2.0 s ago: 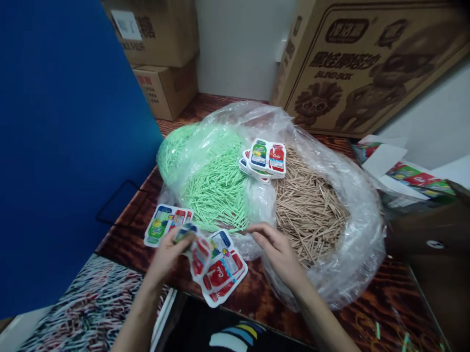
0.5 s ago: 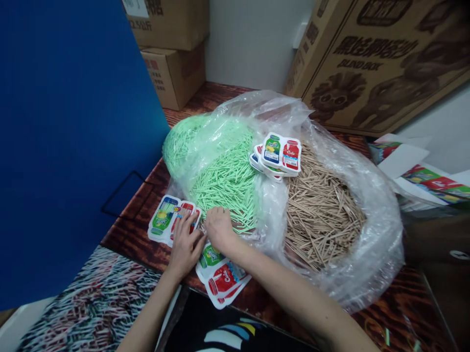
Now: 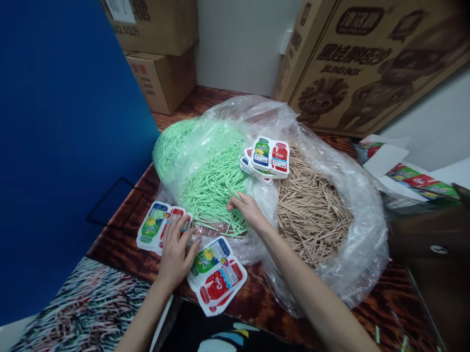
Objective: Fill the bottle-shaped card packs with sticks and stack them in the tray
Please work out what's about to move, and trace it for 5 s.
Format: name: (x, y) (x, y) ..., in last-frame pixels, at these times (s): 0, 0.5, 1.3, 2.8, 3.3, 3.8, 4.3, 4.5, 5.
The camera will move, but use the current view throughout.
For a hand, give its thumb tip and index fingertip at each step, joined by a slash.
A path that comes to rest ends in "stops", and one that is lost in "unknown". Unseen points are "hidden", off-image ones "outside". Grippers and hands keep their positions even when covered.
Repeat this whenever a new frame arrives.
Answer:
green and red bottle-print card pack: (215, 271) (215, 271) (215, 271) (222, 257) (227, 258) (225, 256) (234, 270) (232, 270) (227, 269)
bunch of green sticks: (233, 203) (229, 252) hidden (237, 234) (248, 239) (253, 239) (253, 237) (246, 224) (242, 218)
left hand: (197, 240)/(198, 233) (225, 219)/(231, 220) (214, 270)/(213, 262) (209, 241)/(212, 243) (208, 238)/(212, 239) (204, 238)/(208, 234) (216, 246)/(220, 247) stops
right hand: (232, 199)/(230, 207) (217, 244)/(220, 244) unknown

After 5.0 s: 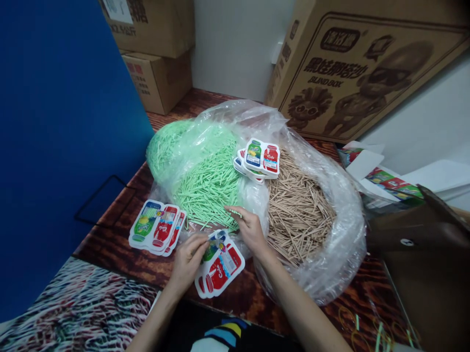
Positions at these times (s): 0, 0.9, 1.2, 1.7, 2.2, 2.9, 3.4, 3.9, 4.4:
green and red bottle-print card pack: (220, 259) (226, 260) (229, 264) (230, 263) (233, 259) (240, 250) (236, 259) (239, 263) (240, 258)
bunch of green sticks: (235, 214) (244, 228) (248, 230) (250, 230) (248, 215) (238, 232) hidden hidden hidden
left hand: (207, 243)/(212, 245) (214, 243)/(218, 244) (217, 245)/(221, 246) (219, 243)/(223, 244) (225, 239)/(228, 241) (228, 237)/(231, 230) (235, 261)/(236, 260) (246, 264)/(243, 266) (247, 261)/(247, 255)
right hand: (232, 214)/(224, 210) (242, 229)/(230, 223) (244, 231)/(233, 225) (244, 228)/(236, 224) (251, 203)/(250, 205) (246, 242)/(236, 227) (250, 252)/(254, 264) (287, 251)/(279, 247) (299, 245)/(291, 246)

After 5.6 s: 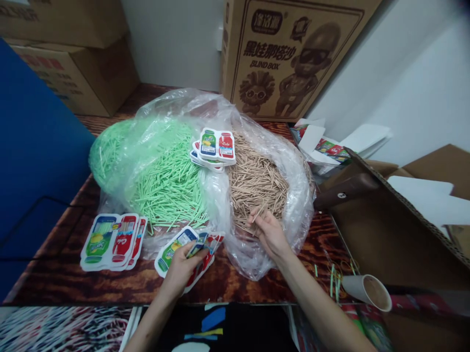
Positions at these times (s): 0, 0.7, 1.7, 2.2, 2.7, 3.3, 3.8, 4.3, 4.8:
green and red bottle-print card pack: (203, 248) (203, 247) (197, 240) (199, 246) (197, 245) (190, 245) (108, 234) (104, 240) (104, 240)
bunch of brown sticks: (256, 214) (243, 230) (244, 235) (233, 230) (213, 216) (197, 235) (124, 232) stops
left hand: (209, 250)/(206, 252) (208, 251)/(207, 251) (202, 241)/(200, 239) (204, 248)/(201, 253) (198, 248)/(197, 249) (190, 241)/(193, 238) (102, 234)/(100, 231) (180, 243)/(175, 239) (174, 243)/(173, 249)
right hand: (254, 216)/(253, 215) (243, 231)/(239, 234) (242, 233)/(235, 233) (228, 229)/(220, 232) (216, 205)/(214, 207) (202, 230)/(196, 232) (195, 236)/(191, 237) (200, 210)/(196, 212) (195, 211)/(196, 211)

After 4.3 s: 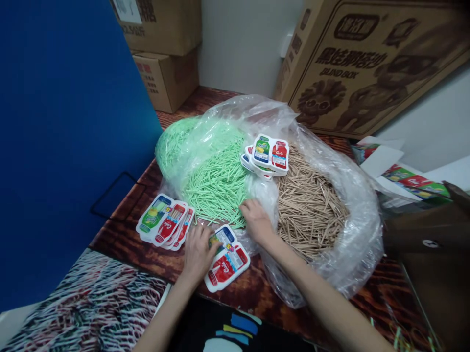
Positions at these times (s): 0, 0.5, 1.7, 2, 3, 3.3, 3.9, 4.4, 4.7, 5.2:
green and red bottle-print card pack: (224, 258) (224, 258) (240, 238) (227, 223) (214, 237) (211, 242) (219, 238) (220, 243) (221, 250) (233, 259)
bunch of green sticks: hidden hidden hidden hidden (244, 225) (244, 207) (249, 227) (252, 234) stops
left hand: (219, 241)/(216, 236) (215, 239)/(213, 244) (232, 215)/(233, 212) (217, 211)/(215, 210) (205, 232)/(201, 229) (203, 233)/(200, 236) (203, 232)/(204, 233) (202, 232)/(206, 230) (205, 237)/(209, 237) (219, 243)/(223, 247)

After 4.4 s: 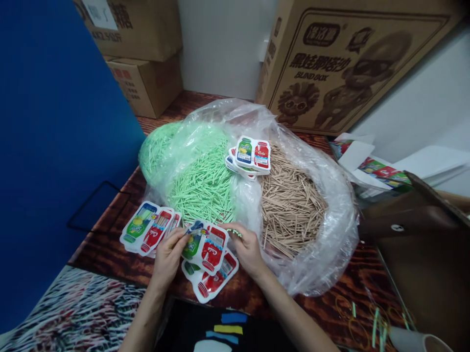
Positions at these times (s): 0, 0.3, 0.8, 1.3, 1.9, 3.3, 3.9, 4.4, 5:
green and red bottle-print card pack: (205, 246) (206, 253) (219, 261) (232, 265) (224, 247) (223, 255) (232, 256) (226, 253) (220, 249)
bunch of green sticks: (236, 234) (236, 233) (235, 231) (234, 213) (219, 234) hidden hidden hidden hidden
left hand: (188, 237)/(192, 234) (190, 242)/(195, 242) (205, 246)/(209, 250) (215, 246)/(218, 253) (210, 236)/(214, 234) (221, 252)/(218, 254) (234, 253)/(230, 255) (230, 253)/(225, 255) (225, 253)/(222, 252)
right hand: (230, 233)/(220, 229) (229, 232)/(219, 229) (227, 231)/(219, 228) (235, 204)/(232, 206) (225, 238)/(221, 212) (233, 250)/(234, 255) (258, 243)/(254, 250) (296, 242)/(293, 243) (295, 232)/(291, 237)

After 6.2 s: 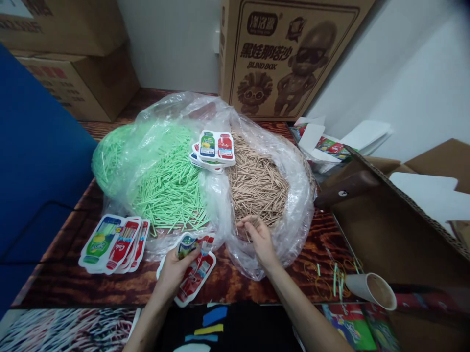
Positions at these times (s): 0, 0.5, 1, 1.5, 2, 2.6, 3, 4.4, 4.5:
green and red bottle-print card pack: (195, 246) (196, 246) (196, 245) (200, 244) (203, 253) (208, 250) (207, 252) (194, 251) (194, 251)
bunch of brown sticks: (246, 230) (245, 229) (243, 231) (242, 232) (233, 231) (237, 223) (227, 219) hidden hidden
left hand: (201, 250)/(198, 250) (201, 250)/(198, 250) (201, 248)/(197, 249) (202, 246)/(201, 247) (207, 249)/(206, 252) (212, 248)/(208, 255) (210, 250)/(207, 254) (202, 249)/(199, 253) (199, 247)/(195, 252)
right hand: (246, 222)/(244, 222) (243, 229)/(238, 230) (242, 230)/(237, 231) (242, 229)/(235, 229) (228, 229)/(221, 231) (231, 220)/(227, 221) (229, 208)/(228, 208) (193, 250)/(186, 249) (198, 241)/(188, 236)

